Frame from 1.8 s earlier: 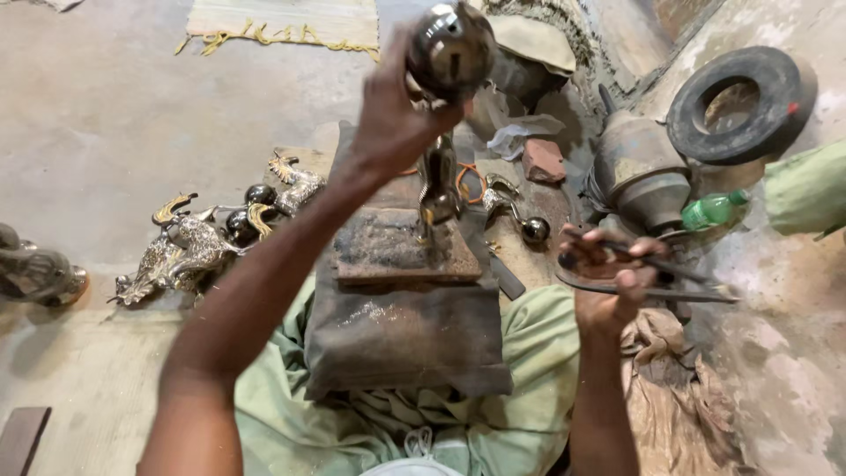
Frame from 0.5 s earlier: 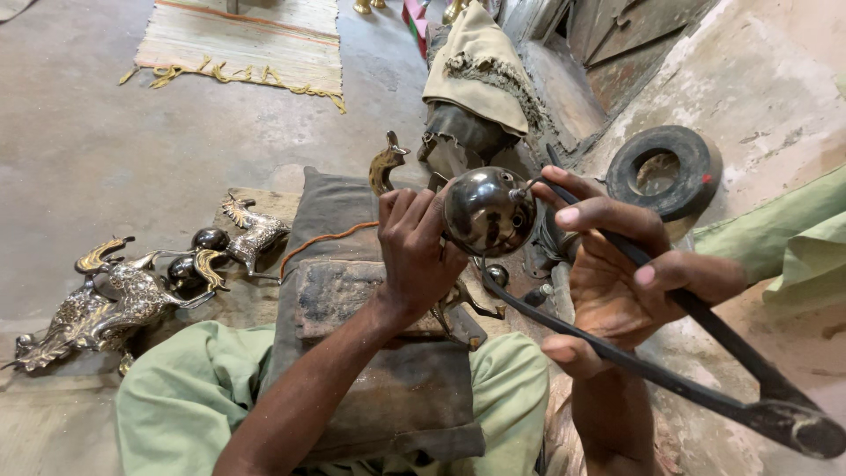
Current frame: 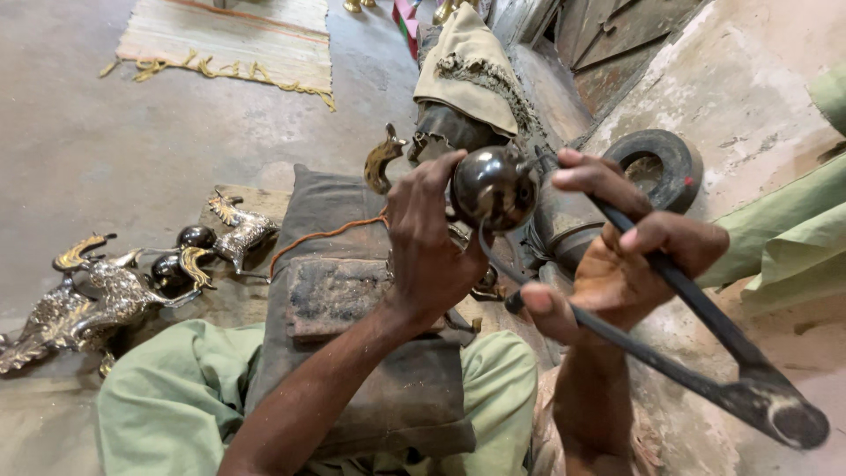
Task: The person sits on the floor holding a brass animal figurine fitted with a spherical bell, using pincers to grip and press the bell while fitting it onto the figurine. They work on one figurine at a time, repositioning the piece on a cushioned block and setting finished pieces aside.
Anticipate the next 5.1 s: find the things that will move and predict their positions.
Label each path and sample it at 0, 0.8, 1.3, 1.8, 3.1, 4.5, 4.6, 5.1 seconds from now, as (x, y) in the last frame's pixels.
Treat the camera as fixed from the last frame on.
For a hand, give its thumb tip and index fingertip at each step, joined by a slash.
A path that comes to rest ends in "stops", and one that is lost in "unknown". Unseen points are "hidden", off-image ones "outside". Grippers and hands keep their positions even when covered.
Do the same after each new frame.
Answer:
black metal pincers: (694, 331) (706, 212) (709, 205) (696, 145) (665, 77) outside outside (585, 93)
brass horse figurine with dark sphere: (469, 212) (458, 148) (506, 160) (501, 124) (483, 94) (406, 0) (403, 18) (371, 21)
left hand: (484, 215)/(457, 150) (522, 197)/(498, 115) (506, 195)/(520, 109) (552, 154)/(490, 115) (483, 135)/(489, 72) (434, 67)/(420, 21) (435, 78)/(431, 38) (396, 35)/(393, 20)
right hand: (527, 277)/(642, 224) (542, 201)/(638, 138) (578, 192)/(653, 149) (568, 145)/(641, 102) (551, 101)/(606, 48) (464, 17)/outside (465, 23)/outside (596, 100)/(601, 22)

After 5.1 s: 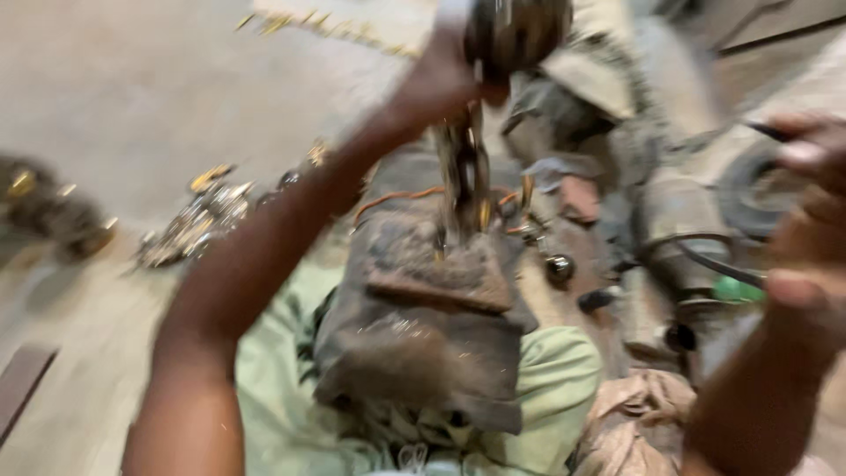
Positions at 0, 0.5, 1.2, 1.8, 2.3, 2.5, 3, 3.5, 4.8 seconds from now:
black metal pincers: (740, 271) (701, 258) (648, 394) (679, 424) (682, 462) (665, 450) (730, 351) outside outside
brass horse figurine with dark sphere: (465, 132) (301, 144) (258, 167) stops
brass horse figurine with dark sphere: (531, 235) (531, 235) (531, 235) (534, 258) (659, 162) (553, 170) (489, 144) (531, 102) (557, 79)
left hand: (500, 97)/(500, 79) (326, 132)/(322, 120) (551, 231)/(572, 230) (551, 292)/(570, 270) (815, 122)/(791, 45) (769, 29)/outside (541, 44)/outside (570, 42)/outside (623, 43)/outside
right hand: (755, 289)/(794, 180) (633, 262)/(669, 235) (616, 383)/(630, 369) (645, 410)/(651, 392) (645, 444)/(656, 423) (630, 429)/(645, 410) (677, 333)/(701, 311) (775, 95)/outside (699, 22)/outside

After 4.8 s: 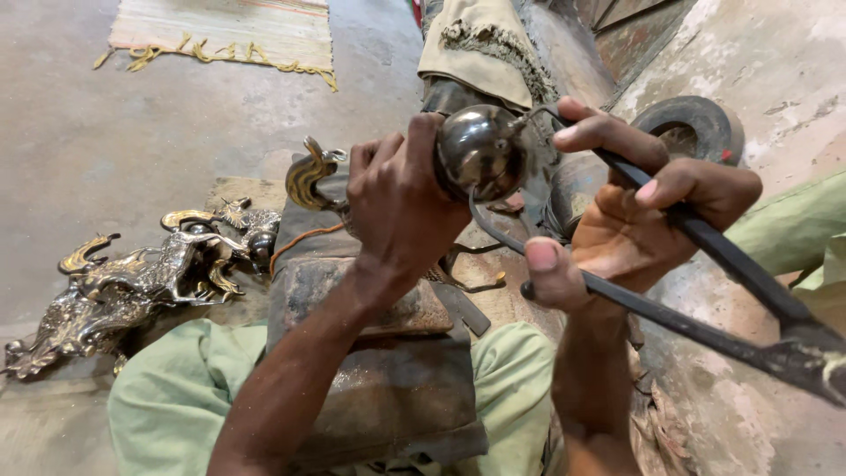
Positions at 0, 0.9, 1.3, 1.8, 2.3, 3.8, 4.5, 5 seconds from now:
black metal pincers: (707, 291) (685, 183) (710, 205) (689, 148) (699, 132) (686, 147) (503, 204) (500, 211)
brass horse figurine with dark sphere: (449, 192) (426, 182) (427, 196) (454, 167) (448, 204) (406, 276) (388, 346) (393, 360)
left hand: (494, 177)/(444, 132) (474, 164)/(478, 141) (448, 181)/(474, 165) (514, 197)/(439, 132) (461, 205)/(469, 168) (458, 221)/(455, 158) (432, 289)/(434, 225) (461, 270)/(454, 252)
right hand: (537, 239)/(665, 190) (542, 177)/(630, 112) (542, 212)/(614, 145) (531, 164)/(610, 94) (561, 169)/(627, 95) (551, 187)/(595, 129) (472, 211)/(486, 203) (471, 214)/(477, 216)

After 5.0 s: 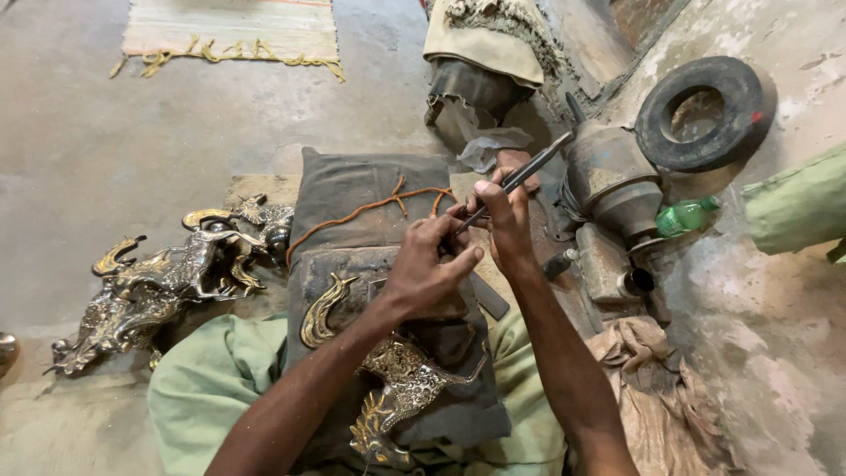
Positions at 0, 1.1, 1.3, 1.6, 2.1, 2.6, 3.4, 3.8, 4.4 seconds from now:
black metal pincers: (518, 177) (518, 187) (519, 183) (521, 179) (520, 181) (513, 184) (652, 126) (801, 84) (787, 224)
brass horse figurine with dark sphere: (400, 360) (421, 361) (421, 360) (420, 358) (417, 358) (405, 368) (383, 356) (399, 211) (384, 206)
left hand: (475, 250)/(465, 229) (466, 272)/(429, 227) (467, 271)/(428, 226) (467, 270)/(427, 227) (464, 268)/(425, 224) (451, 273)/(408, 226) (419, 238)/(392, 169) (439, 115)/(416, 3) (422, 178)/(459, 126)
right hand: (484, 183)/(491, 186) (485, 208)/(493, 185) (488, 204)/(494, 182) (488, 204)/(495, 184) (483, 201)/(495, 184) (479, 210)/(486, 188) (506, 165)/(567, 113) (499, 90)/(666, 12) (471, 217)/(593, 73)

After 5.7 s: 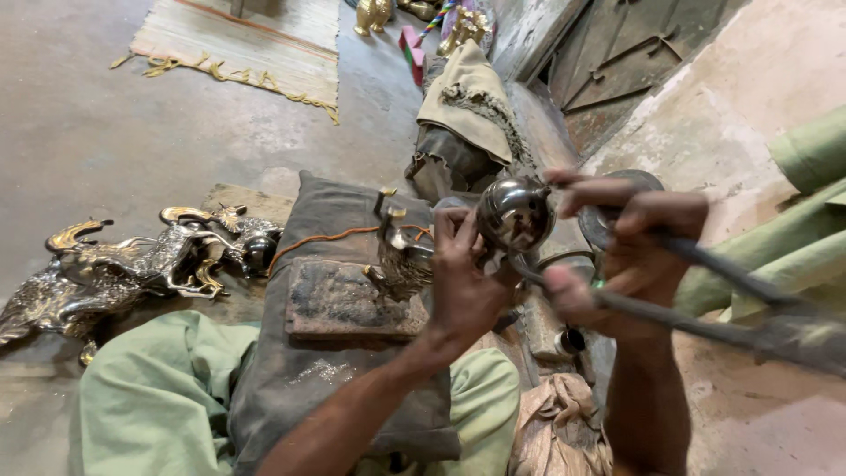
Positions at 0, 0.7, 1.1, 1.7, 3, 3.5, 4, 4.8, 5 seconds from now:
black metal pincers: (707, 294) (705, 305) (696, 360) (690, 364) (669, 286) (656, 218) (607, 208) (638, 382) (623, 421)
brass horse figurine with dark sphere: (443, 251) (485, 260) (502, 252) (494, 253) (444, 240) (480, 199) (401, 153) (540, 229) (500, 253)
left hand: (536, 259)/(503, 208) (534, 285)/(521, 233) (535, 282)/(516, 236) (542, 285)/(520, 244) (404, 235)/(417, 218) (460, 202)/(439, 146) (407, 117)/(395, 65) (545, 210)/(551, 176) (506, 255)/(517, 231)
right hand: (546, 268)/(628, 221) (647, 321)/(679, 259) (597, 373)/(681, 298) (596, 358)/(663, 314) (535, 270)/(601, 218) (529, 226)/(589, 164) (577, 189)/(619, 149) (615, 374)/(617, 361) (600, 415)/(601, 403)

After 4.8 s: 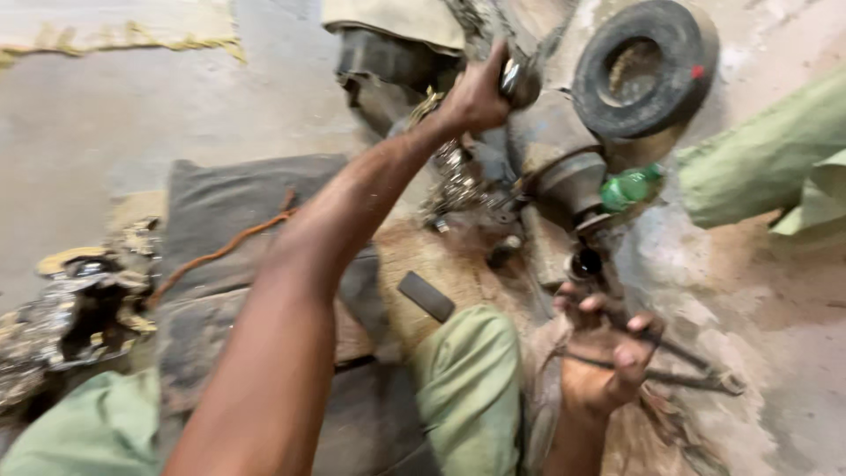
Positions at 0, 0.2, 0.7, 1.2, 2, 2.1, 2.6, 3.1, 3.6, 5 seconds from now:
black metal pincers: (661, 360) (647, 398) (584, 399) (544, 377) (547, 434) outside outside outside outside hidden
brass horse figurine with dark sphere: (59, 301) (59, 301) (59, 301) (59, 301) outside outside (159, 303) (180, 308) (178, 338) (17, 433)
brass horse figurine with dark sphere: (463, 165) (453, 188) (387, 238) (387, 238) (387, 238) (387, 238) (387, 238) (387, 238) (387, 238) hidden
left hand: (509, 99)/(507, 41) (483, 169)/(493, 132) (427, 155)/(450, 137) (121, 282)/(141, 245) outside outside (197, 193)/(102, 191) (262, 226)/(153, 201) (282, 251)/(168, 234) (303, 360)/(43, 292)
right hand: (624, 354)/(629, 326) (614, 395)/(615, 372) (553, 402)/(556, 373) (527, 371)/(519, 356) (503, 455)/(516, 386) outside/(509, 410) outside/(451, 473) outside/(375, 457) outside/(436, 449) unknown

